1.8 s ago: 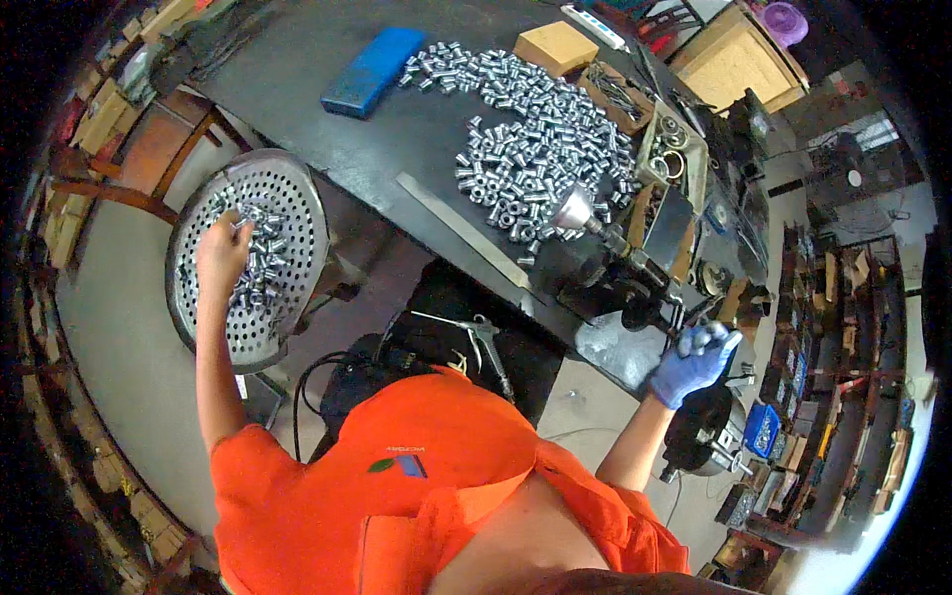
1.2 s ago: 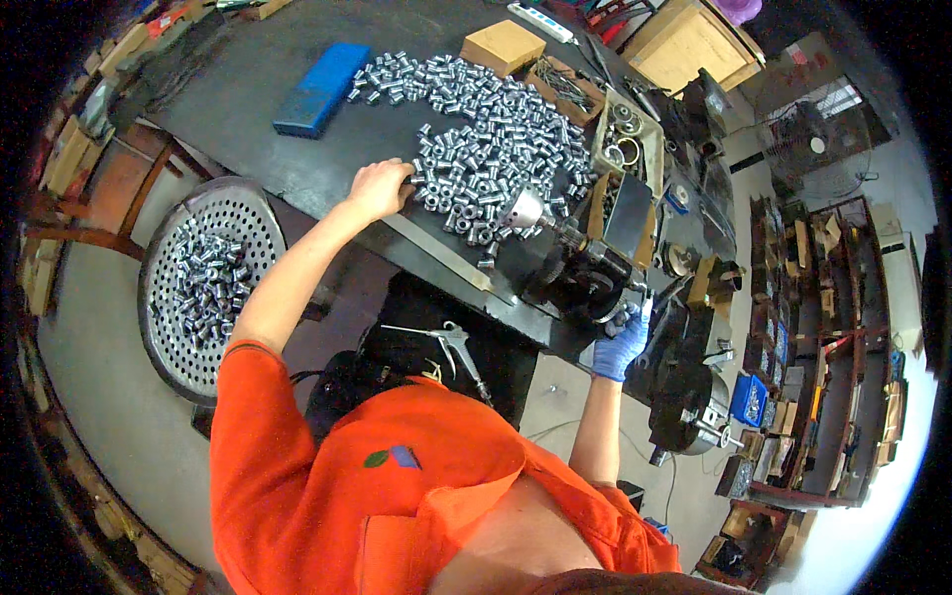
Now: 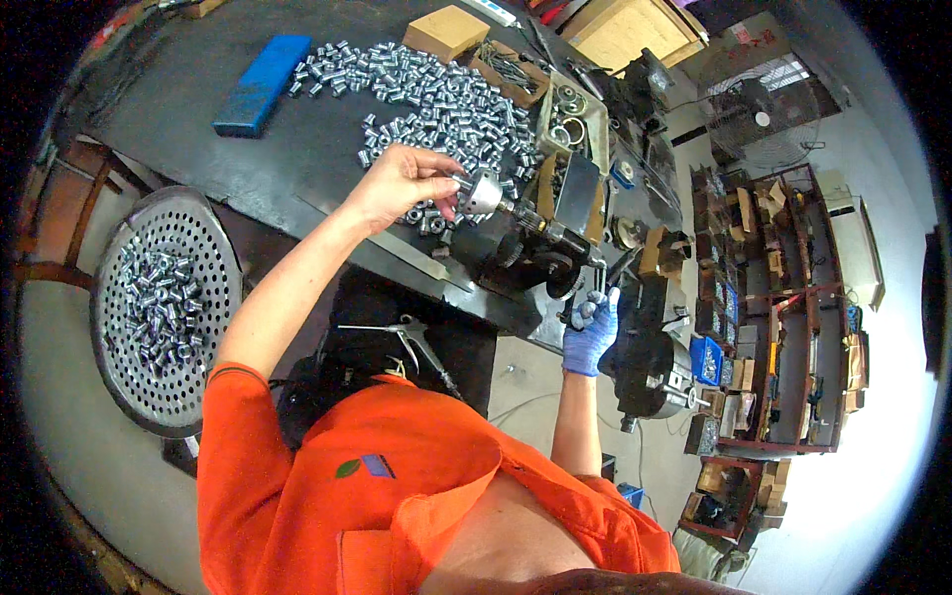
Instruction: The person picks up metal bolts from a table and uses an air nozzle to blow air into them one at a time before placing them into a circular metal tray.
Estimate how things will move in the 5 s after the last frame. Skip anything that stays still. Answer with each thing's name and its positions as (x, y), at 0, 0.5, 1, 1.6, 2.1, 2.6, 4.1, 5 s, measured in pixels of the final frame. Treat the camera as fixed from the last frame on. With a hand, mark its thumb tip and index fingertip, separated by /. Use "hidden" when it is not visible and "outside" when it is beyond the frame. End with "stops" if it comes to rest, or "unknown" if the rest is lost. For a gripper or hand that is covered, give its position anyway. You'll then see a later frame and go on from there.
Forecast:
hand crank of bench tapping machine: (595, 286) (602, 284) (609, 284) (591, 263) (594, 259) (603, 288) (586, 277) (593, 280)
small silver metal bolt: hidden hidden hidden hidden hidden hidden (367, 188) (463, 185)
left hand: (454, 187)/(464, 177) (463, 181)/(467, 186) (461, 188)/(471, 180) (456, 193)/(469, 175) (465, 180)/(459, 193) (460, 170)/(461, 179) (361, 201)/(360, 193) (459, 183)/(463, 177)
right hand: (623, 295)/(600, 298) (632, 291)/(613, 294) (656, 280)/(629, 288) (602, 250)/(588, 248) (607, 237)/(588, 239) (633, 293)/(611, 296) (599, 271)/(589, 264) (607, 282)/(592, 286)

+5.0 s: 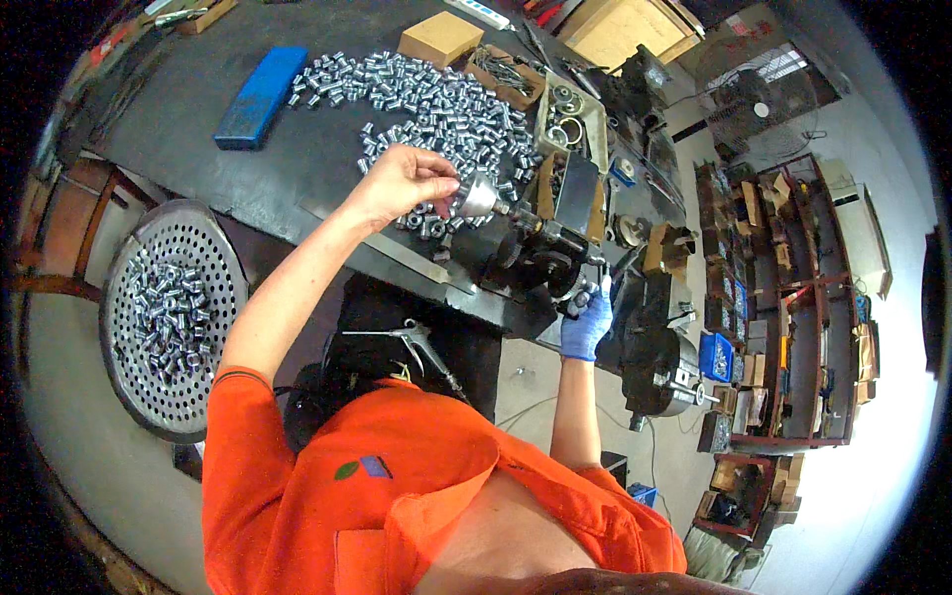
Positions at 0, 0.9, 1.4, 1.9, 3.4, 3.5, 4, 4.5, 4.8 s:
hand crank of bench tapping machine: (595, 278) (590, 270) (604, 283) (613, 253) (589, 279) (588, 278) (592, 273) (614, 263) (598, 259)
small silver metal bolt: hidden hidden hidden hidden (375, 207) (394, 199) (460, 189) stops
left hand: (454, 188)/(458, 181) (455, 182)/(461, 172) (461, 172)/(443, 197) (455, 164)/(445, 204) (388, 213)/(380, 206) (396, 206)/(397, 200) (457, 189)/(461, 182) (456, 191)/(458, 186) (453, 196)/(461, 185)
right hand: (609, 279)/(594, 284) (609, 267)/(592, 271) (641, 285)/(616, 289) (658, 233)/(640, 234) (604, 271)/(593, 267) (603, 272)/(594, 265) (608, 275)/(593, 278) (669, 238)/(642, 243) (611, 243)/(592, 242)

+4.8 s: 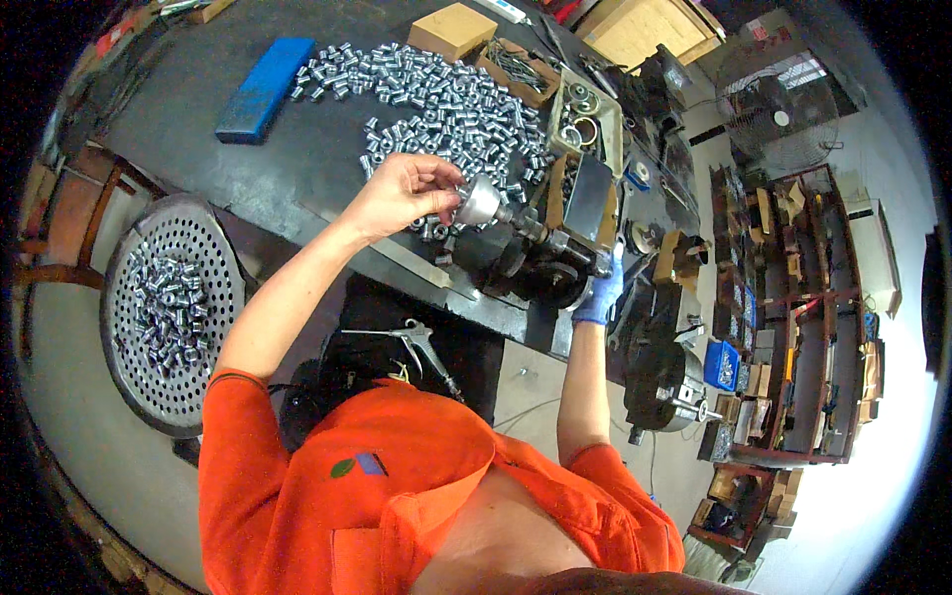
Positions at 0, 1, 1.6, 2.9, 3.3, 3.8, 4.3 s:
hand crank of bench tapping machine: (605, 263) (612, 295) (618, 284) (595, 279) (594, 279) (596, 282) (600, 285)
small silver metal bolt: (460, 192) (453, 191) (243, 223) hidden hidden hidden hidden
small silver metal bolt: hidden hidden hidden (386, 201) (394, 198) (452, 189) (454, 191)
left hand: (452, 200)/(462, 187) (452, 181)/(442, 207) (239, 225)/(238, 221) (380, 213)/(386, 195) (396, 201)/(393, 202) (447, 190)/(455, 181) (453, 184)/(458, 186)
right hand: (620, 248)/(600, 246) (660, 295)/(632, 299) (681, 270)/(656, 269) (602, 275)/(596, 266) (604, 275)/(595, 267) (606, 277)/(598, 267) (618, 286)/(599, 290)

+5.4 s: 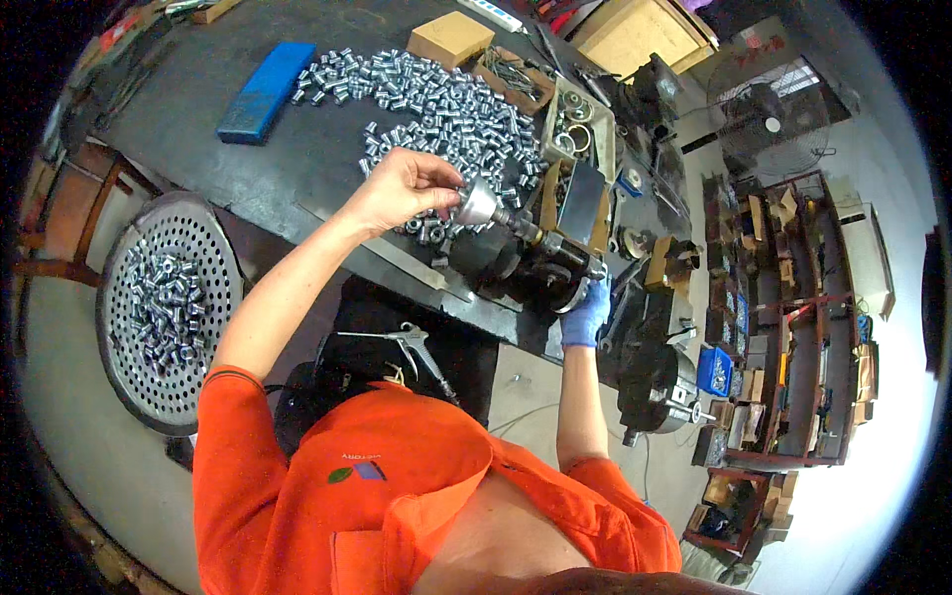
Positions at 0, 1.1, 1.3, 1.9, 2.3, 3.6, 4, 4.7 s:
hand crank of bench tapping machine: (593, 277) (597, 272) (606, 261) (591, 284) (592, 290) (600, 253) (567, 295) (620, 286)
small silver metal bolt: (460, 193) (443, 189) (326, 208) hidden hidden hidden hidden hidden
small silver metal bolt: hidden hidden hidden (366, 181) (389, 192) (441, 188) (430, 188) (452, 189)
left hand: (455, 197)/(462, 186) (428, 187)/(431, 184) (314, 209)/(317, 203) (364, 197)/(360, 177) (393, 198)/(389, 190) (436, 200)/(443, 183) (429, 194)/(435, 180) (453, 178)/(445, 202)
right hand: (606, 267)/(590, 264) (613, 259)/(596, 263) (656, 235)/(636, 243) (609, 279)/(595, 281) (607, 284)/(596, 284) (637, 232)/(619, 235) (593, 281)/(577, 288) (671, 271)/(650, 269)

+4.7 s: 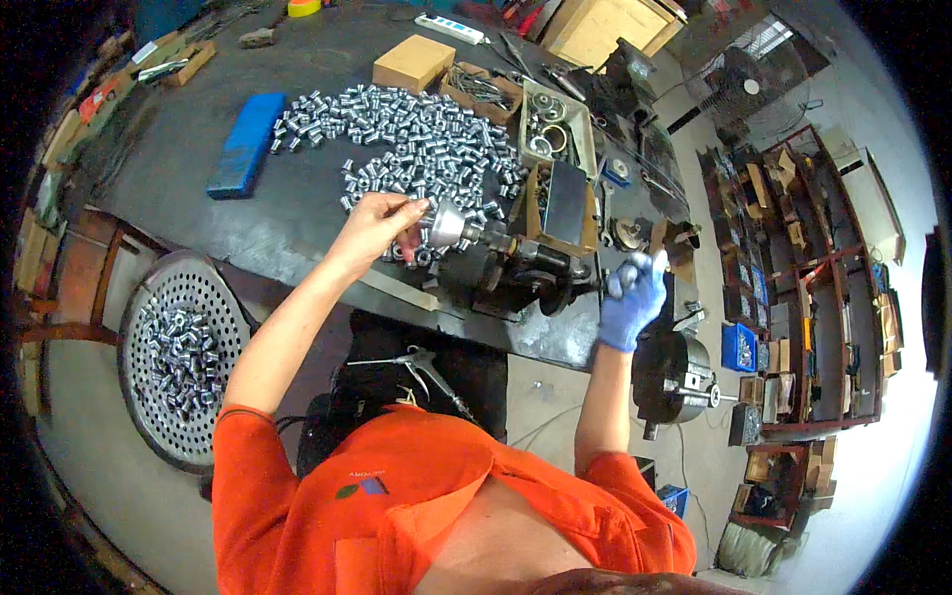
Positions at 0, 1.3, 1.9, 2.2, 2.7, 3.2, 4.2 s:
hand crank of bench tapping machine: (611, 281) (584, 282) (586, 286) (589, 288) (602, 294) stops
small silver metal bolt: hidden (359, 210) (422, 215) (432, 213) stops
left hand: (424, 204)/(422, 228) (356, 218)/(347, 211) (411, 216)/(420, 211) (427, 218)/(434, 210) (427, 219)/(434, 214) (425, 222)/(433, 217) (425, 228)/(434, 215)
right hand: (661, 257)/(639, 259) (599, 268)/(590, 275) (601, 280)/(590, 279) (606, 283)/(591, 285) (654, 285)/(630, 292) (653, 282)/(624, 287) (646, 292)/(617, 299)

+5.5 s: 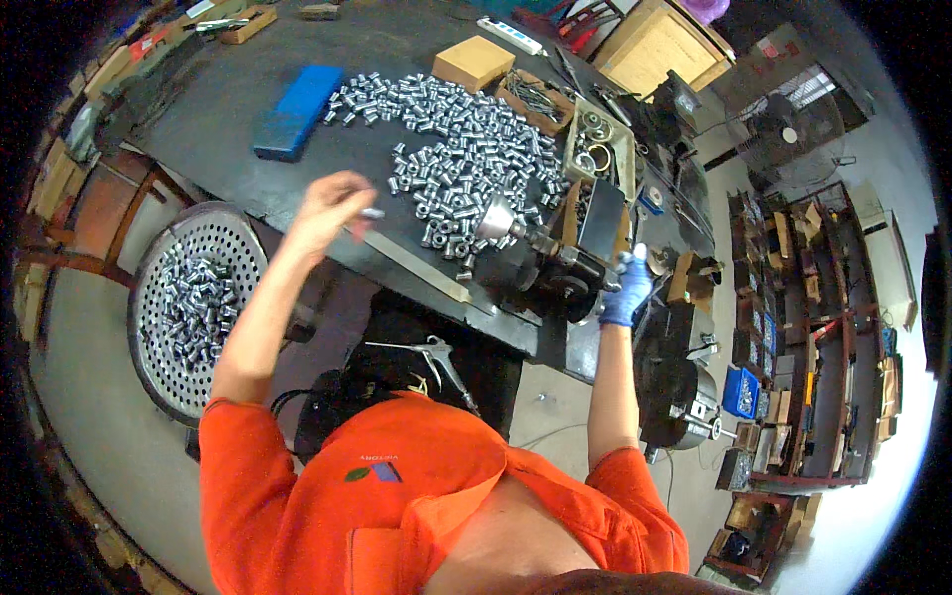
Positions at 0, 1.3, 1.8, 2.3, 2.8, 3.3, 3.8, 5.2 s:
hand crank of bench tapping machine: (616, 274) (609, 308) (612, 308) (615, 309) (633, 293) (613, 307) (629, 279) (607, 300)
small silver metal bolt: hidden (409, 198) (479, 209) (478, 210) (477, 212) (478, 213) (479, 210) hidden
left hand: (371, 195)/(370, 195) (415, 206)/(411, 201) (473, 211)/(480, 203) (475, 209)/(481, 210) (471, 217)/(482, 206) (474, 218)/(481, 208) (477, 204)/(474, 215) (402, 188)/(397, 171)
right hand: (644, 250)/(627, 260) (633, 300)/(609, 297) (633, 308)/(613, 308) (636, 310)/(616, 315) (688, 265)/(659, 267) (621, 303)/(611, 295) (675, 255)/(658, 254) (625, 291)/(612, 289)

